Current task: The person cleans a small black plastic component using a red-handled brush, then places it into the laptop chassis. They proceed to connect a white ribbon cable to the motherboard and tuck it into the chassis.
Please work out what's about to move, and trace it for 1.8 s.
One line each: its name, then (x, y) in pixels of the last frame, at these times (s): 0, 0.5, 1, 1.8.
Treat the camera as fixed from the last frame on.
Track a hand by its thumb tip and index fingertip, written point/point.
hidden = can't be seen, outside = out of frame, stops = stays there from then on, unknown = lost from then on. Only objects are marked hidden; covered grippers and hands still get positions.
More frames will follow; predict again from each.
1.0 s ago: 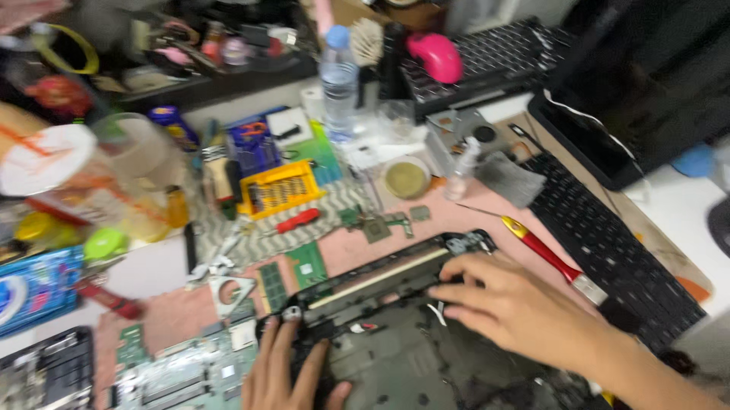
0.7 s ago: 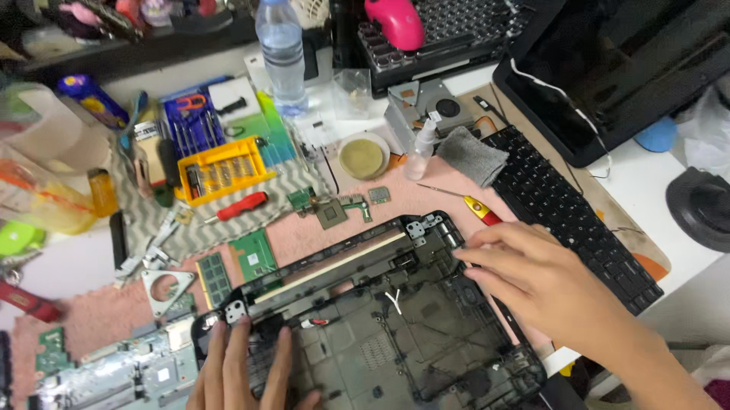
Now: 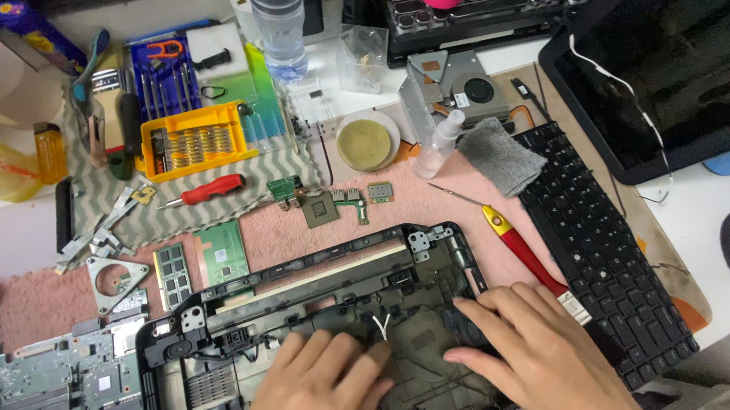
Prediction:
left hand: (392, 373)/(383, 349) (411, 390)/(380, 371) (435, 388)/(410, 396) (515, 401)/outside
right hand: (447, 356)/(459, 305) (449, 355)/(438, 321) (464, 339)/(453, 295) (468, 333)/(449, 300)

